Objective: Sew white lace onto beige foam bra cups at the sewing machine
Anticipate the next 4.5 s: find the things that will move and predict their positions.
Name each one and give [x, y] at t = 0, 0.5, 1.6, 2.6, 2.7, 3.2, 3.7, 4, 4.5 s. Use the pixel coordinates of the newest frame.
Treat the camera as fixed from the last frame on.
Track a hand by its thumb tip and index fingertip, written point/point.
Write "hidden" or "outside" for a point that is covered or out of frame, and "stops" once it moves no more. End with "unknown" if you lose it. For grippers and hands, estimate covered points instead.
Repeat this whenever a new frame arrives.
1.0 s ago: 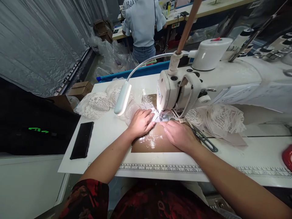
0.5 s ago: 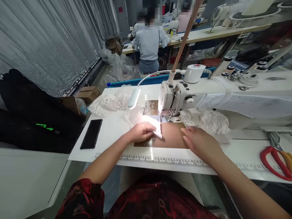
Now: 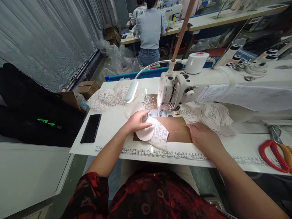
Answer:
black thread snips: hidden hidden [161, 126] [158, 127] [161, 127] [162, 127] [161, 128] [160, 128] [152, 141]
lace-covered beige bra cup: [152, 131] [151, 136] [152, 141] [155, 143] [156, 143] [155, 146] stops
left hand: [151, 125]/[150, 111] [153, 124]/[151, 125] [156, 128]/[157, 129] [150, 126]/[155, 115] [147, 120]/[148, 113] [156, 128]/[156, 130] [157, 131]/[156, 133] [157, 130]/[155, 134] [143, 113]/[143, 105]
right hand: [192, 131]/[187, 126] [176, 127]/[169, 122] [158, 127]/[155, 126] [154, 129]/[156, 132] [156, 129]/[156, 132] [158, 129]/[157, 127] [156, 130]/[155, 130] [156, 128]/[155, 130] [156, 139]/[148, 139]

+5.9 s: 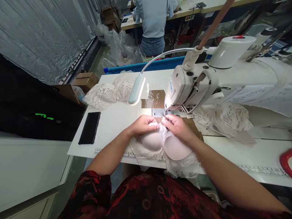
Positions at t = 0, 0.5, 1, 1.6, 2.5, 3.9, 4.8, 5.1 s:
black thread snips: [168, 120] [166, 124] [165, 125] [165, 124] [169, 124] [165, 125] [170, 124] [165, 126]
lace-covered beige bra cup: [179, 152] [180, 151] [180, 152] [184, 156] stops
lace-covered beige bra cup: [149, 142] [147, 140] [149, 141] [148, 134] [152, 138] [153, 140] stops
left hand: [161, 127]/[156, 128] [159, 126]/[157, 128] [161, 128]/[158, 131] [146, 124]/[148, 116] [159, 126]/[158, 127] stops
right hand: [162, 120]/[168, 126] [166, 126]/[164, 125] [162, 126]/[162, 127] [162, 126]/[164, 133] [162, 124]/[161, 121] [160, 127]/[157, 125] [165, 121]/[161, 120] [162, 128]/[160, 127]

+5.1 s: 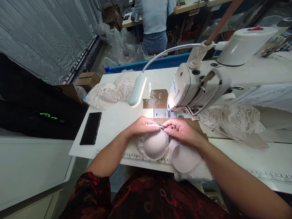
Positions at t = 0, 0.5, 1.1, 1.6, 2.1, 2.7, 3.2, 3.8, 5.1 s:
black thread snips: [167, 127] [169, 124] [200, 148] [126, 101] [164, 130] [282, 163] [255, 151] [244, 148] [245, 159]
lace-covered beige bra cup: [188, 159] [188, 159] [181, 150] [123, 89] [127, 88] stops
lace-covered beige bra cup: [154, 145] [153, 145] [149, 150] [102, 91] [99, 91] [101, 95] stops
lace-covered beige bra cup: hidden hidden hidden hidden hidden [280, 125] [249, 116] [210, 168] [119, 123]
left hand: [160, 129]/[160, 130] [160, 129]/[160, 131] [150, 144]/[150, 141] [90, 92]/[95, 82] [114, 107]/[112, 97] [243, 153]/[247, 146] [248, 124]/[238, 123] [206, 172]/[206, 163] [125, 137]/[122, 127]
right hand: [164, 130]/[163, 129] [166, 127]/[165, 126] [188, 149]/[188, 147] [126, 101]/[122, 96] [169, 131]/[159, 129] [266, 155]/[258, 147] [249, 151]/[243, 138] [242, 151]/[240, 138] unknown

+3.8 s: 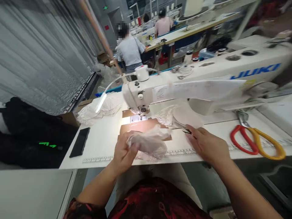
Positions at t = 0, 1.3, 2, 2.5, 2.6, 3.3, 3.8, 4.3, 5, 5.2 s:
black thread snips: [187, 131] [193, 138] stops
lace-covered beige bra cup: [148, 144] [104, 133] [100, 128] stops
lace-covered beige bra cup: [185, 117] hidden [129, 175] [128, 194] [130, 193] [128, 178] [125, 163] [122, 162] [128, 156] [128, 156]
left hand: [138, 143]/[140, 138] [103, 141]/[103, 134] [116, 174]/[121, 173] [122, 205]/[128, 163] [122, 201]/[131, 172] [121, 187]/[127, 172] [128, 173]/[131, 157] [119, 169]/[121, 149] [124, 150]/[127, 148] [124, 148]/[127, 149]

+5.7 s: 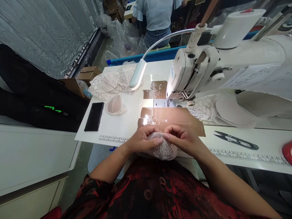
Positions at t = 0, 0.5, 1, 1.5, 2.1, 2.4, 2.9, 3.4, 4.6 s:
lace-covered beige bra cup: [161, 146] [158, 138] [153, 110] [159, 116] [158, 106] [156, 105] [148, 108] [121, 107] [121, 107]
left hand: [163, 141]/[160, 139] [158, 125]/[152, 128] [170, 115]/[168, 118] [168, 114]/[172, 112] [165, 108]/[169, 106] [164, 108]/[167, 103] [153, 110]/[151, 104] [109, 108]/[109, 110] [144, 132]/[147, 115]
right hand: [163, 135]/[166, 139] [170, 127]/[169, 128] [181, 114]/[175, 115] [177, 116]/[169, 115] [177, 114]/[169, 111] [176, 114]/[168, 109] [174, 112]/[168, 108] [173, 113]/[168, 110] unknown

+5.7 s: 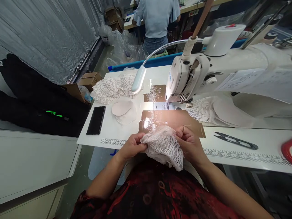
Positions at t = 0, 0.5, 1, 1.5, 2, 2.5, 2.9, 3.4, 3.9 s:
lace-covered beige bra cup: [164, 146] [160, 139] [159, 133] [159, 139] [162, 149] [161, 149] [163, 149] [159, 143] [155, 110]
left hand: [150, 145]/[151, 142] [138, 126]/[147, 125] [156, 148]/[157, 138] [142, 125]/[148, 126] [161, 151]/[161, 143] [162, 146]/[162, 141] [163, 141]/[163, 143] [150, 123]/[148, 126] [168, 116]/[169, 122]
right hand: [171, 135]/[178, 138] [172, 135]/[171, 140] [177, 135]/[177, 140] [172, 139]/[177, 144] [161, 144]/[162, 147] [165, 140]/[169, 145] [168, 140]/[171, 145] [175, 129]/[175, 133] [179, 116]/[175, 117]

